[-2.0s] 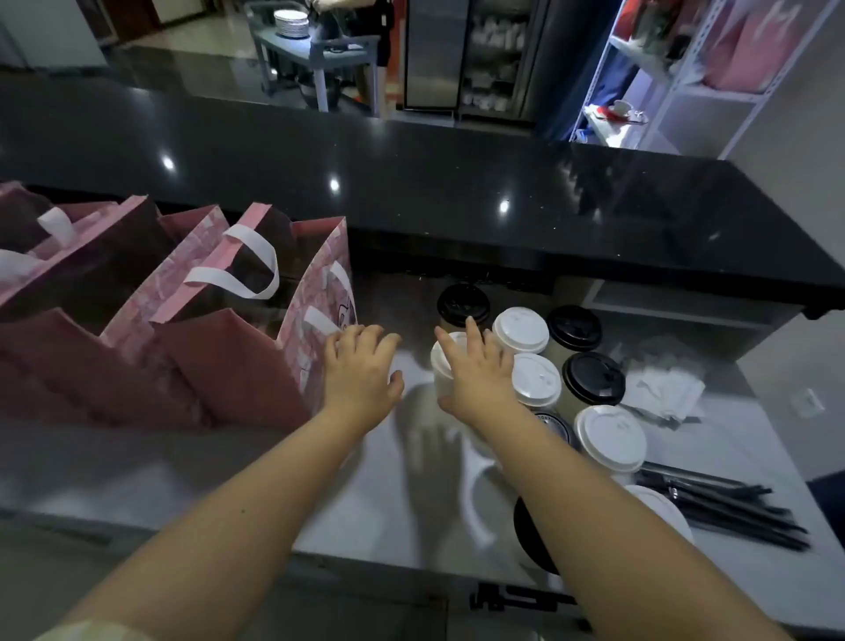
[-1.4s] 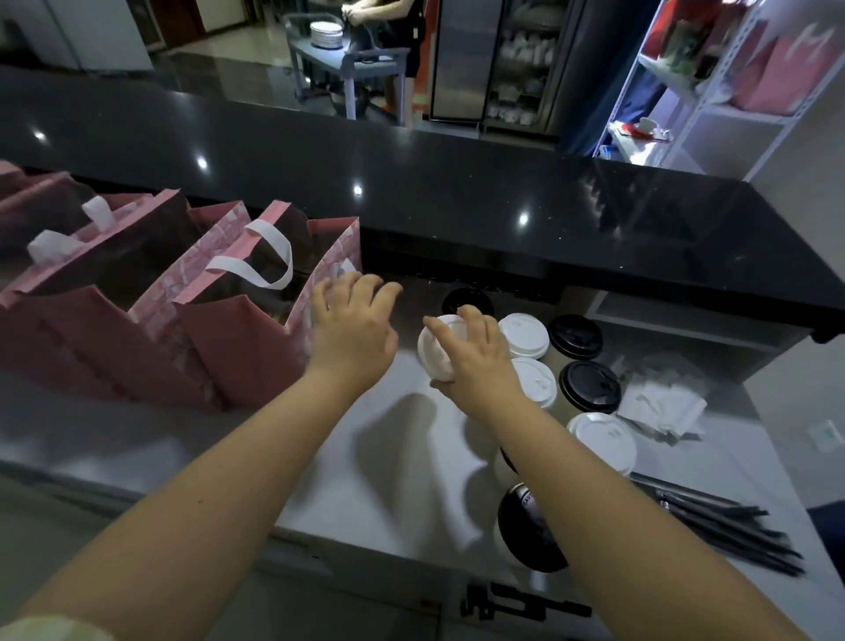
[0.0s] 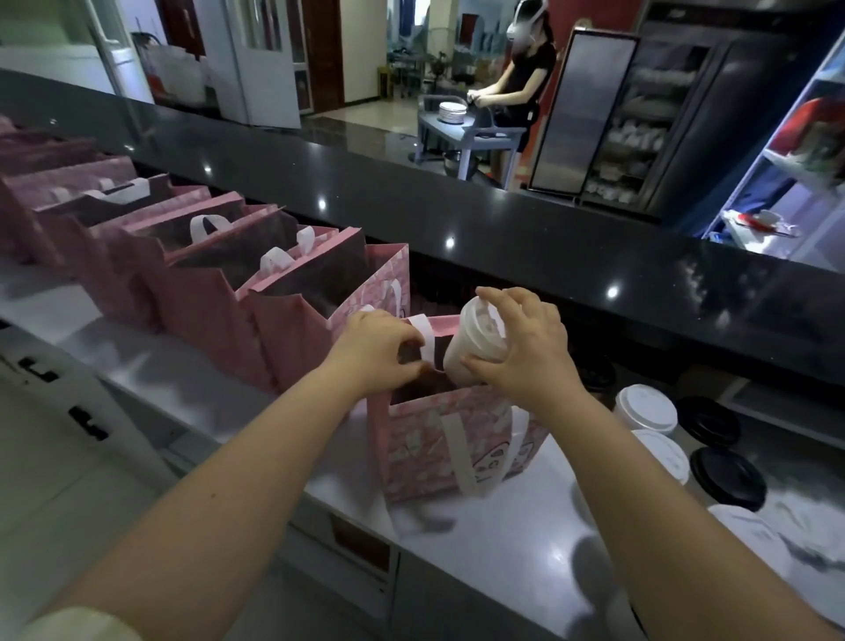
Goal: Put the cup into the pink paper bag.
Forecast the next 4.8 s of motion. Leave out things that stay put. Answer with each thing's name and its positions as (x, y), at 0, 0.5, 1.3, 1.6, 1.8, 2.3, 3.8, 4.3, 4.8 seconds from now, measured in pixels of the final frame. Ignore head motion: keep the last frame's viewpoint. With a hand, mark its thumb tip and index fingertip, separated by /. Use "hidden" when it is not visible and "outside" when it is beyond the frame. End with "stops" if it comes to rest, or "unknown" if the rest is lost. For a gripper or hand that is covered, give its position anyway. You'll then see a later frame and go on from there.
pink paper bag with white handles: (456, 416) (435, 399) (470, 417) (466, 423) (462, 425) (455, 417) stops
white cup with white lid: (475, 341) (466, 388) (429, 424) (419, 446) (432, 441) stops
paper cup with black lid: (593, 374) (593, 374) (593, 374) (593, 374) (593, 374) (593, 374) (582, 364) (570, 376) (582, 335)
left hand: (430, 360)/(424, 345) (409, 417)/(420, 317) (396, 460)/(428, 329) (396, 464)/(423, 330) (394, 463)/(417, 329) (413, 407)/(424, 325) (536, 348)/(558, 334) (533, 348)/(560, 333) (536, 299)/(561, 277)
right hand: (464, 355)/(481, 287) (451, 413)/(465, 337) (422, 451)/(424, 383) (413, 464)/(408, 401) (404, 458)/(404, 404) (394, 421)/(408, 390) (572, 373)/(583, 351) (564, 390)/(560, 354) (579, 355)/(579, 305)

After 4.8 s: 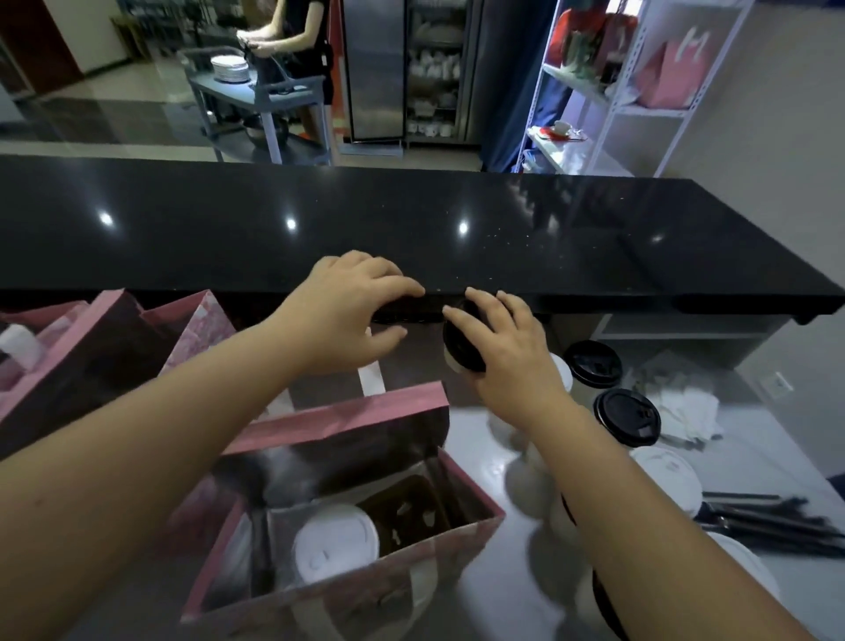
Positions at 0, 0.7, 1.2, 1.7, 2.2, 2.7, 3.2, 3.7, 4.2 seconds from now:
pink paper bag with white handles: (346, 522) (365, 525) (365, 510) (374, 503) (372, 513) (359, 502) stops
paper cup with black lid: (466, 341) (386, 485) (422, 508) (400, 506) (391, 555) (401, 561) hidden hidden hidden
left hand: (403, 330)/(422, 289) (353, 552)/(357, 468) (355, 622)/(344, 417) outside/(344, 433) outside/(336, 446) (343, 532)/(343, 445) (418, 473)/(426, 432) outside/(763, 606) outside
right hand: (470, 365)/(452, 308) (397, 479)/(384, 376) (431, 527)/(399, 460) (408, 541)/(383, 461) (373, 562)/(379, 480) (374, 523)/(365, 469) (460, 504)/(464, 475) outside outside

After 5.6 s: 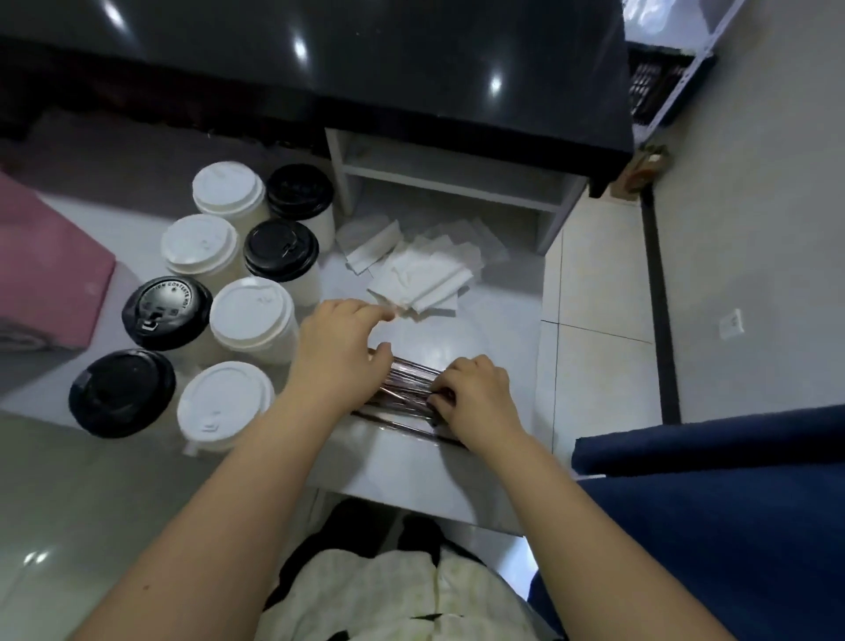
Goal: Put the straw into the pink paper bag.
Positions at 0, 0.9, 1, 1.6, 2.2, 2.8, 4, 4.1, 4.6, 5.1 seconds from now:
pink paper bag with white handles: (46, 271) (46, 271) (46, 271) (46, 271) (46, 271) (46, 271) (23, 257) (16, 254) (49, 272) (49, 272)
wrapped black straws: (412, 374) (413, 359) (416, 350) (340, 263) outside outside hidden hidden hidden hidden
left hand: (383, 345)/(390, 315) (369, 348)/(377, 319) (364, 342)/(373, 312) (255, 302)/(260, 263) outside outside outside outside outside (6, 297)/(49, 257)
right hand: (431, 392)/(431, 389) (442, 363)/(438, 368) (448, 356)/(444, 362) (365, 287)/(382, 298) outside outside outside outside outside (28, 338)/(53, 311)

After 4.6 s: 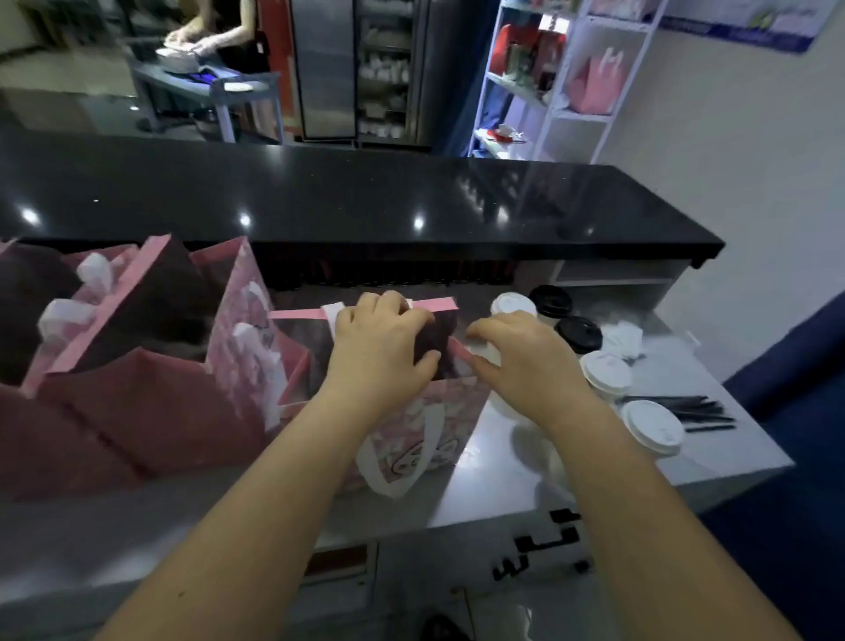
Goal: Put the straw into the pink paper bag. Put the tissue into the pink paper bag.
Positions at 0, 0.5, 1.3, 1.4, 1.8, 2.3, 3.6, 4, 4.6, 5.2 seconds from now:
pink paper bag with white handles: (389, 410) (389, 410) (389, 410) (389, 410) (389, 410) (389, 410) (389, 410) (389, 410) (389, 410) (367, 396)
white tissues: (621, 338) (621, 338) (621, 338) (621, 338) (621, 338) (609, 342) (583, 278) (517, 287) (454, 297) (366, 318)
left hand: (437, 347)/(427, 314) (608, 371)/(604, 344) (643, 337)/(638, 321) (637, 330)/(633, 314) (617, 317)/(614, 302) (617, 312)/(611, 297) (547, 274)/(537, 246) (472, 304)/(468, 270) (364, 360)/(348, 329) (359, 397)/(344, 296)
right hand: (468, 345)/(469, 337) (644, 385)/(640, 368) (671, 352)/(661, 341) (668, 344)/(658, 335) (645, 336)/(629, 324) (625, 344)/(607, 330) (600, 282)/(599, 278) (537, 298)/(534, 291) (478, 306)/(473, 292) (401, 332)/(394, 320)

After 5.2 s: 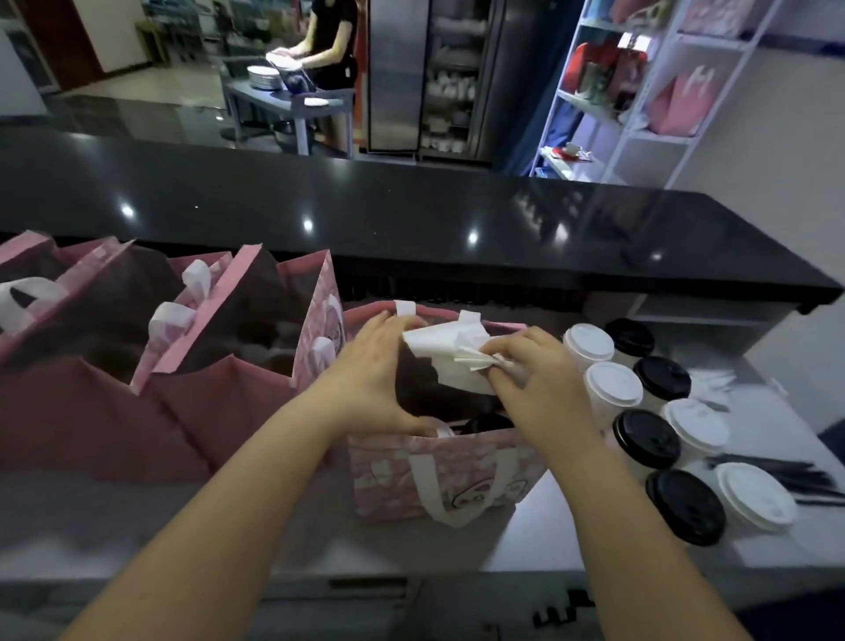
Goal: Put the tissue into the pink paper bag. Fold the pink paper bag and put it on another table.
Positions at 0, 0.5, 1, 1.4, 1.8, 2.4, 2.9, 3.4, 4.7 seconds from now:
pink paper bag with white handles: (446, 430) (444, 428) (446, 434) (441, 452) (434, 459) (439, 455) (440, 457) (448, 461) (432, 459)
white tissues: (456, 349) (434, 397) (458, 415) hidden hidden hidden hidden hidden hidden
left hand: (442, 432)/(430, 322) (433, 426)/(435, 315) (388, 443)/(361, 389) (382, 458)/(386, 439) (373, 447)/(377, 432) (385, 430)/(369, 403) (383, 423)/(381, 392) (383, 421)/(388, 398) (363, 422)/(375, 404)
right hand: (486, 365)/(481, 352) (475, 369)/(459, 346) (559, 430)/(546, 393) (534, 438)/(524, 420) (527, 425)/(522, 418) (525, 416)/(534, 391) (499, 416)/(462, 380) (512, 301)/(510, 347) (509, 414)/(509, 389)

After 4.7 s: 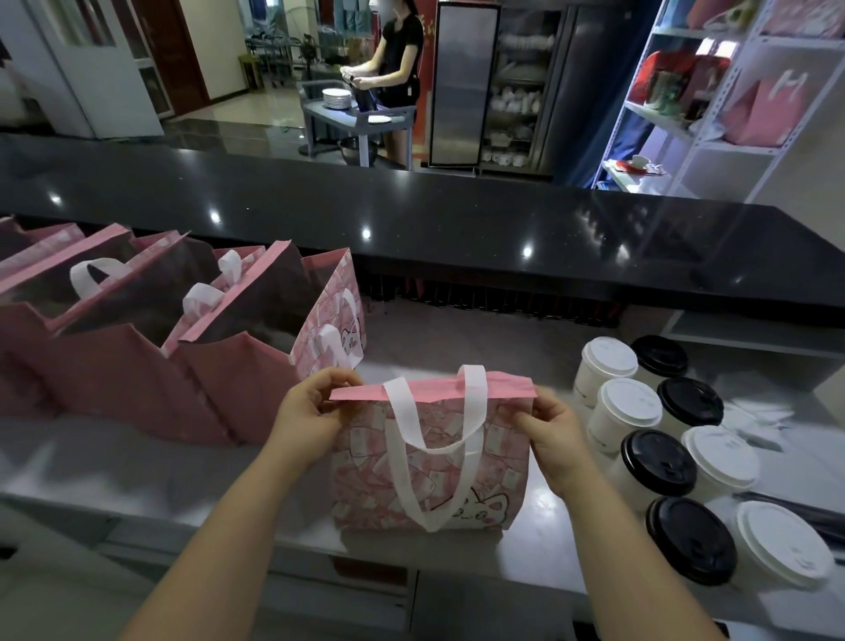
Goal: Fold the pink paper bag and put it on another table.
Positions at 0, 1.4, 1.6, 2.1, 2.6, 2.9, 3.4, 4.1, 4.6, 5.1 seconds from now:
pink paper bag with white handles: (432, 456) (425, 462) (428, 459) (438, 459) (438, 461) (440, 463) (443, 457) (441, 441) (444, 447) (460, 358)
left hand: (354, 405)/(363, 388) (358, 406)/(348, 391) (351, 406)/(358, 392) (438, 397)/(432, 377) (404, 400)/(401, 393) (405, 401)/(392, 402) (369, 397)/(368, 392) (361, 468)/(359, 451) (360, 496)/(354, 491) (377, 415)/(370, 398)
right hand: (498, 414)/(498, 388) (500, 410)/(502, 387) (519, 403)/(512, 404) (451, 404)/(447, 381) (479, 397)/(470, 394) (478, 398)/(475, 394) (525, 395)/(508, 383) (516, 474)/(515, 455) (515, 506)/(519, 493) (545, 414)/(547, 397)

